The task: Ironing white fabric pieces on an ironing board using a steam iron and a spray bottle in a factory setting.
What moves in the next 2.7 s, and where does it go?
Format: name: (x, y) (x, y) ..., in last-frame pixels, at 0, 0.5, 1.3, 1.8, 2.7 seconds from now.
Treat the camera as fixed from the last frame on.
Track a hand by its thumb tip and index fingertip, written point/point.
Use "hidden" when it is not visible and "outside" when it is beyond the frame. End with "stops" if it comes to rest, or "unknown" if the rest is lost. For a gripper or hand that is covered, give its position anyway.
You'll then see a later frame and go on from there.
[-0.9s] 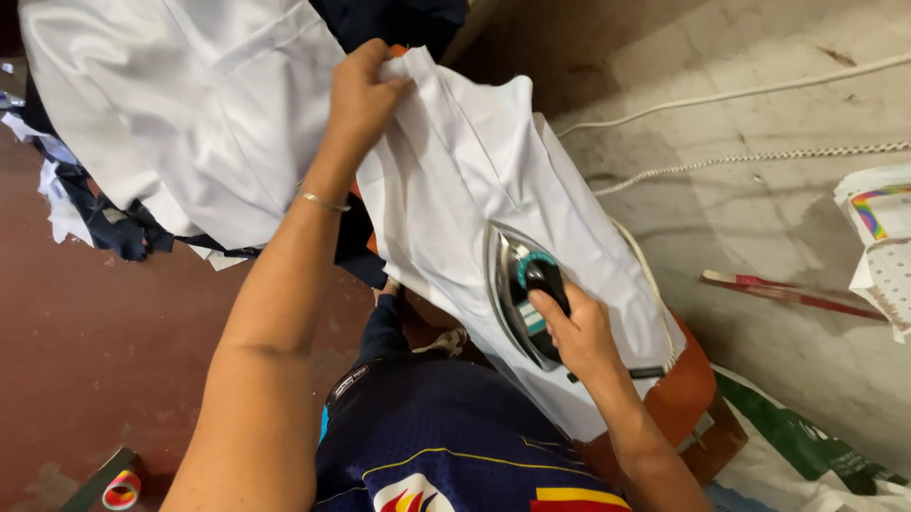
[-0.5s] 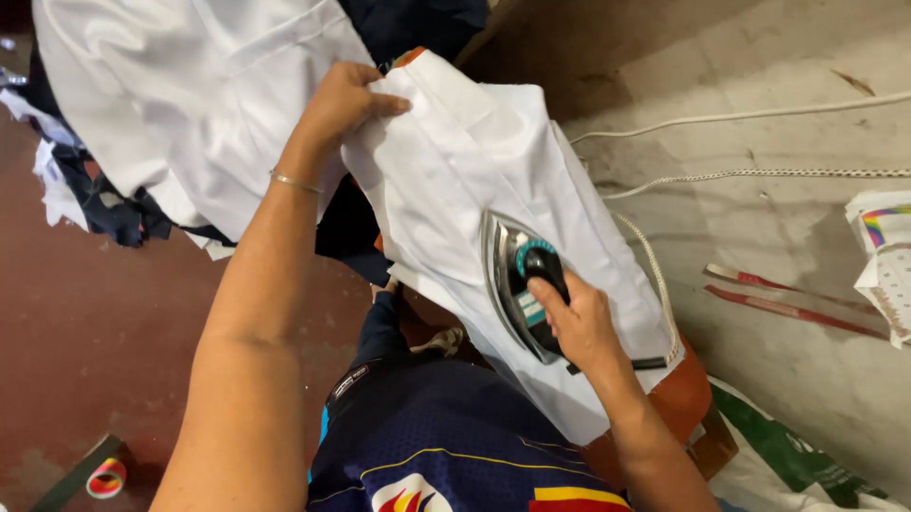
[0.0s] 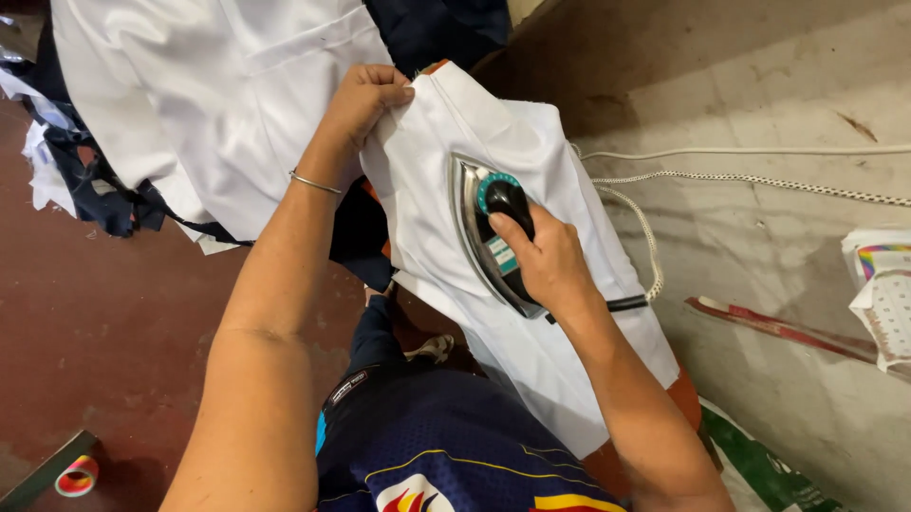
black and teal steam iron: (494, 232) (455, 171) (514, 237) (581, 336) (650, 449)
white pleated garment: (498, 242) (492, 243) (490, 239) (502, 235) (535, 270)
left hand: (413, 97)/(411, 100) (403, 82)/(409, 96) (409, 68)/(396, 90) (417, 85)/(407, 90) (515, 273)/(535, 265)
right hand: (497, 213)/(499, 221) (443, 129)/(469, 168) (518, 221)/(535, 249) (592, 340)/(590, 322) (656, 450)/(664, 471)

